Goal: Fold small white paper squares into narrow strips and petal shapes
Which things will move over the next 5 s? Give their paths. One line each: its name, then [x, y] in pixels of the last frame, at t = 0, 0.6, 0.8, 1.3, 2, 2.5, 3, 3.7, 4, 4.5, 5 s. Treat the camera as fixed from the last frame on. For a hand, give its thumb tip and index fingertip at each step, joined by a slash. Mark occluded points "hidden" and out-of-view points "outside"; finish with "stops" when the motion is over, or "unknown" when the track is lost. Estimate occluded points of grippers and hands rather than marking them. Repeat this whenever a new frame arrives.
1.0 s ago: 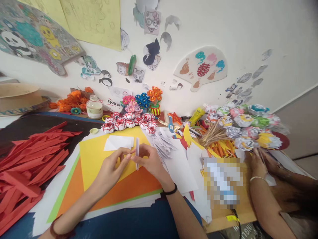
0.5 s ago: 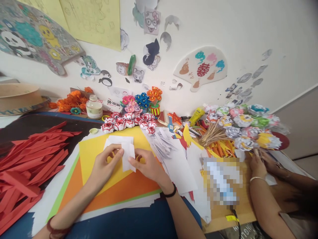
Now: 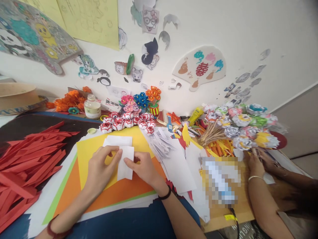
small folded white paper: [126, 163] [126, 163] [127, 163] [129, 161] [131, 163] [130, 164] [130, 166] [131, 169] [133, 168] [133, 167] [132, 173]
left hand: [121, 152]/[119, 151] [118, 153]/[117, 151] [118, 156]/[120, 149] [120, 149]/[122, 149] [123, 152]/[126, 154] [124, 154]/[125, 156] [125, 156]/[124, 158] [123, 154]/[122, 160] [125, 155]/[122, 162] stops
right hand: [126, 159]/[127, 165] [125, 160]/[134, 165] [125, 159]/[132, 165] [128, 158]/[133, 165] [129, 155]/[132, 164] [128, 157]/[132, 165] [126, 159]/[133, 166] [125, 162]/[134, 168] [127, 160]/[137, 166] [128, 158]/[142, 163] [124, 168]/[139, 170]

